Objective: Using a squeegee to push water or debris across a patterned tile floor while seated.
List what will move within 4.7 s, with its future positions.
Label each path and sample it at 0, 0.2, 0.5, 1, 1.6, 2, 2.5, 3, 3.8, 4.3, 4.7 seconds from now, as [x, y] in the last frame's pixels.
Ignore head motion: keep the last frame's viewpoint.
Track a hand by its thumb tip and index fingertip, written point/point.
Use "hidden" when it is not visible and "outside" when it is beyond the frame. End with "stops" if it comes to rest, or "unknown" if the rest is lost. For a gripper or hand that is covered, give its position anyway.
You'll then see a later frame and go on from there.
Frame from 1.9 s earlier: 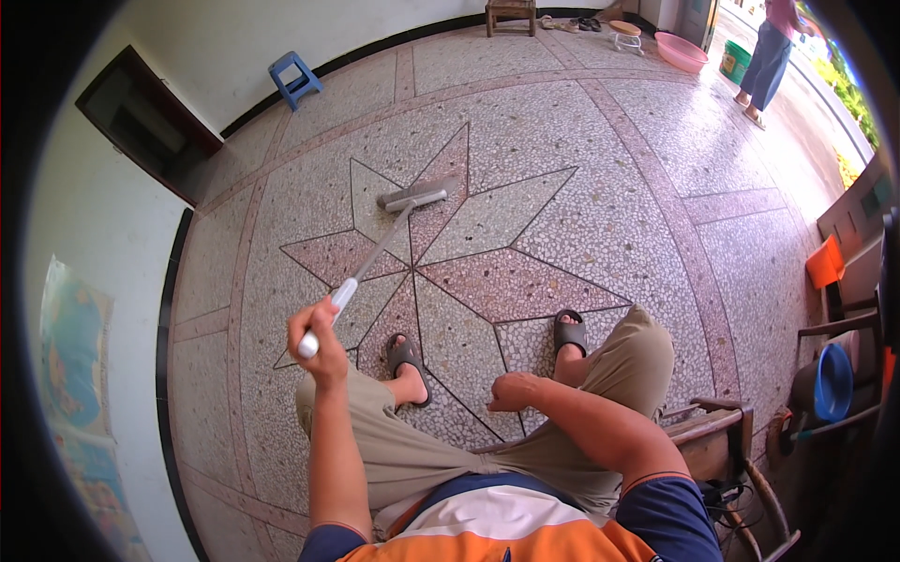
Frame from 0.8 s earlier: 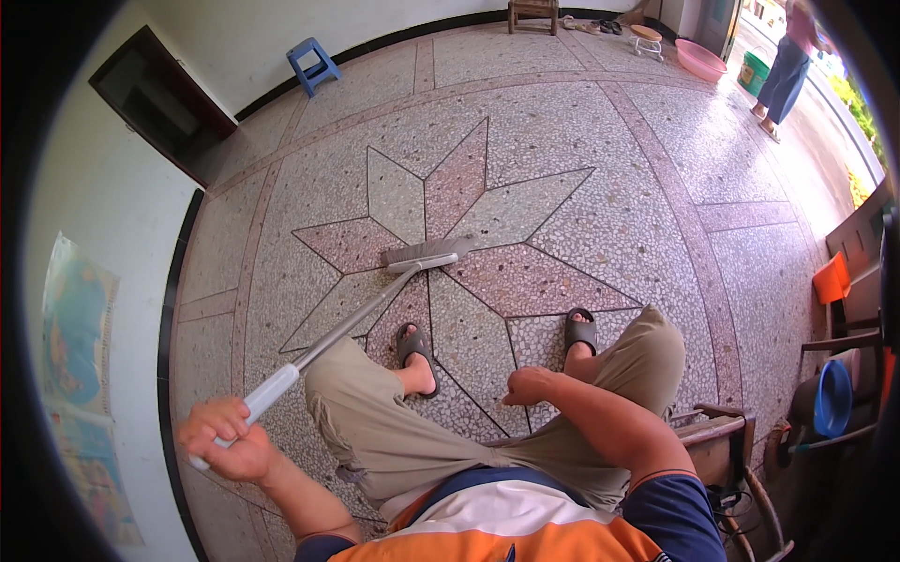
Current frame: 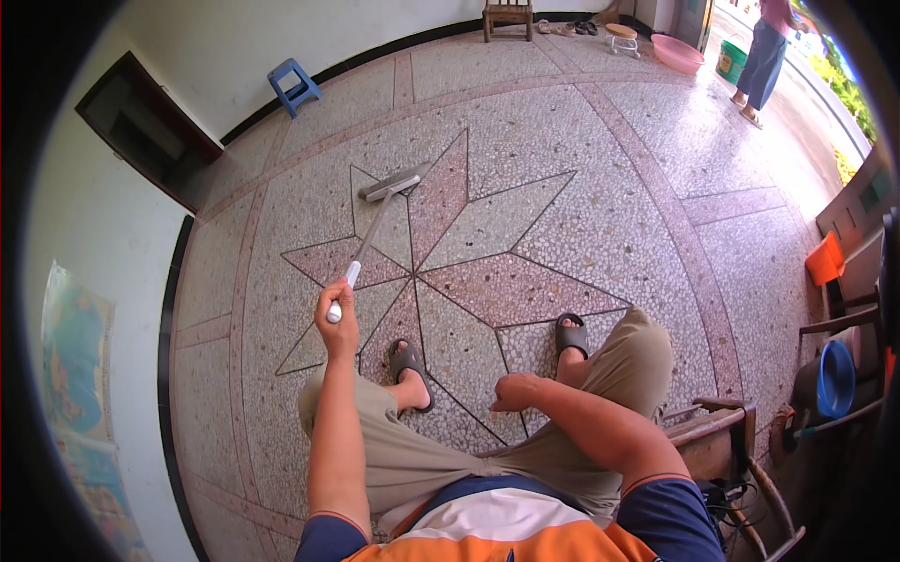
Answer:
gray broom with white grip: [370, 236] [371, 241] [337, 291] [320, 344] [343, 263] [344, 259] [305, 329] [310, 315] [334, 263] [314, 351] [327, 302]
left hand: [346, 290]/[346, 295] [346, 305]/[347, 307] [261, 373]/[268, 375] [199, 447]/[213, 445] [300, 332]/[303, 333] [315, 329]/[316, 326] [186, 419]/[206, 425] [225, 395]/[239, 397] [304, 334]/[306, 332] [186, 452]/[206, 458] [233, 376]/[246, 380]

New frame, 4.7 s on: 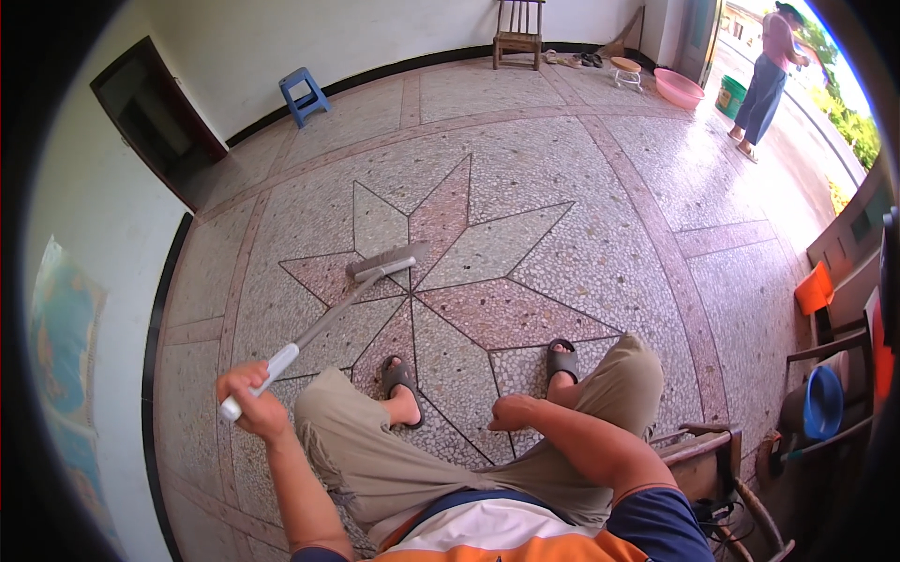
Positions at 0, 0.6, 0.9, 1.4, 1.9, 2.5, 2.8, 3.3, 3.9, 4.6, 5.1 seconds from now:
gray broom with white grip: [333, 312] [352, 262] [359, 283] [352, 350] [384, 279] [410, 258] [405, 311] [399, 340] [429, 244] [431, 307] [430, 324]
left hand: [234, 376]/[246, 382] [322, 321]/[323, 319] [321, 352]/[322, 351] [197, 434]/[217, 442] [326, 342]/[328, 340] [387, 319]/[382, 322] [355, 416]/[348, 415] [286, 445]/[296, 445] [399, 308]/[396, 310] [371, 422]/[368, 420] [317, 429]/[322, 435]

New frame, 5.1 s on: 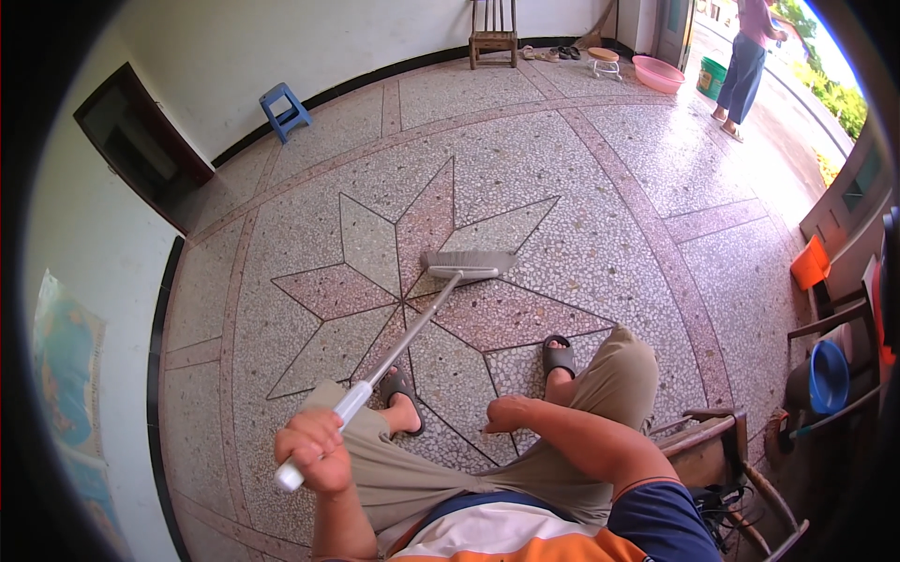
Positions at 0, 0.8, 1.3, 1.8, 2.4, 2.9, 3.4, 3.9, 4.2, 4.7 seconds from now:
gray broom with white grip: [411, 333] [449, 237] [446, 311] [450, 322] [491, 226] [484, 287] [466, 350] [518, 274] [527, 238] [511, 294]
left hand: [307, 443]/[314, 449] [423, 302]/[420, 304] [391, 432]/[382, 432] [373, 431]/[373, 435] [467, 285]/[457, 289] [449, 394]/[436, 395] [355, 509]/[359, 488] [498, 366]/[480, 367] [513, 319]/[503, 312] [488, 421]/[478, 411]

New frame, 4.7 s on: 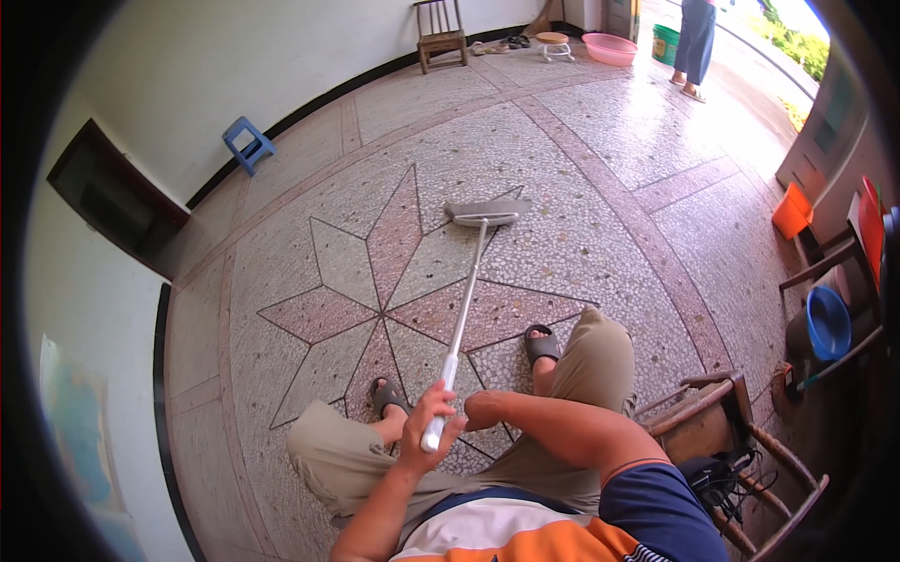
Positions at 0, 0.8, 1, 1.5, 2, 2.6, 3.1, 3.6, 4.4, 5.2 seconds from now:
gray broom with white grip: [467, 294] [463, 329] [537, 289] [572, 321] [506, 230] [557, 269] [574, 277] [544, 217] [642, 278] [581, 223]
left hand: [464, 421]/[452, 412] [530, 465]/[502, 392] [463, 428]/[430, 376] [310, 454]/[296, 443] [315, 455]/[292, 444] stops
right hand: [467, 430]/[481, 422] [487, 426]/[506, 396] [603, 332]/[606, 324] [716, 402]/[696, 402] [536, 270]/[547, 273] [626, 313]/[629, 319] [672, 296]/[661, 317] [579, 245]/[583, 247] [797, 301]/[769, 307] [633, 240]/[632, 245]

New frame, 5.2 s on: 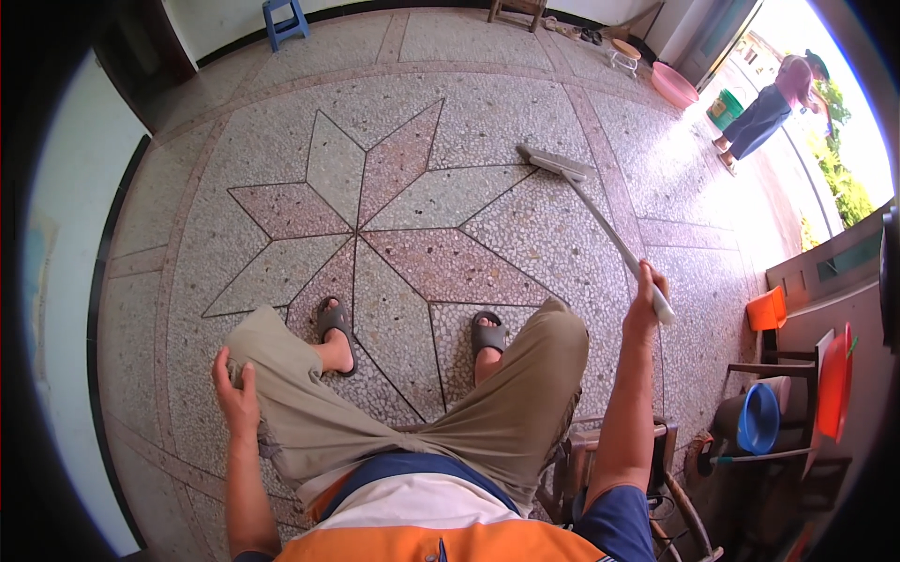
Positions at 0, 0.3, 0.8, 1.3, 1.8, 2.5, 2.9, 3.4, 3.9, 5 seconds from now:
gray broom with white grip: [607, 230] [591, 211] [591, 296] [575, 252] [559, 212] [527, 310] [511, 302] [509, 197] [466, 229] [452, 190]
left hand: [246, 366]/[226, 348] [250, 367]/[230, 348] [251, 366]/[230, 348] [251, 367]/[230, 349] [252, 366]/[231, 349] [421, 487]/[395, 396] [550, 504]/[553, 482] [499, 288]/[494, 278] [424, 363]/[423, 352] [428, 269]/[422, 265]
right hand: [647, 270]/[645, 273] [610, 249]/[612, 257] [665, 376]/[652, 388] [617, 295]/[613, 310] [571, 253]/[577, 263] [499, 438]/[534, 435] [492, 420]/[492, 408] [477, 295]/[488, 267] [456, 313]/[468, 307] [445, 327]/[455, 320]

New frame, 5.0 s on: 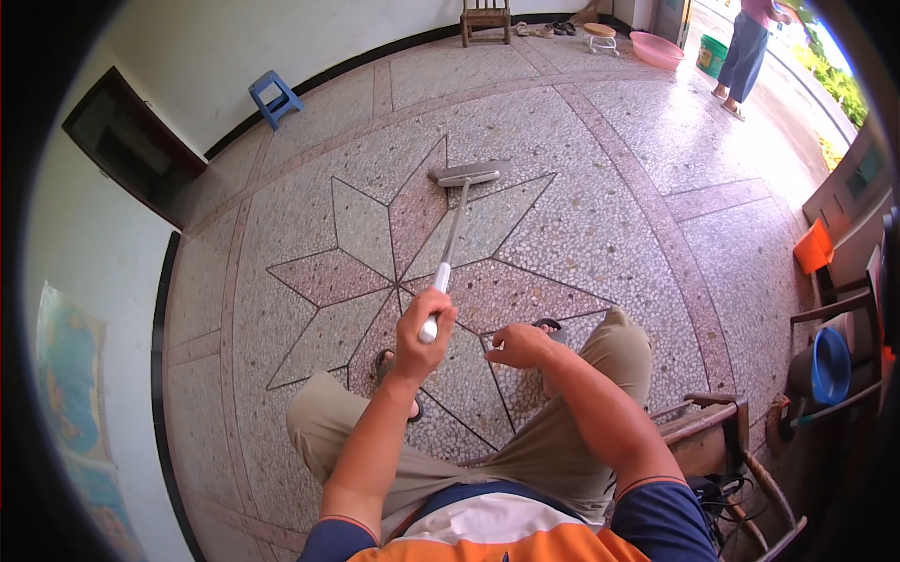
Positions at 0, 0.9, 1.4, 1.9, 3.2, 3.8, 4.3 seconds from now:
gray broom with white grip: [454, 232] [371, 353] [391, 294] [404, 236] [360, 288] [367, 260] [312, 375]
left hand: [452, 311]/[445, 308] [306, 541]/[299, 502] [370, 392]/[363, 398] [426, 303]/[418, 299] [352, 363]/[350, 366] [370, 336]/[363, 336] [234, 519]/[241, 499]

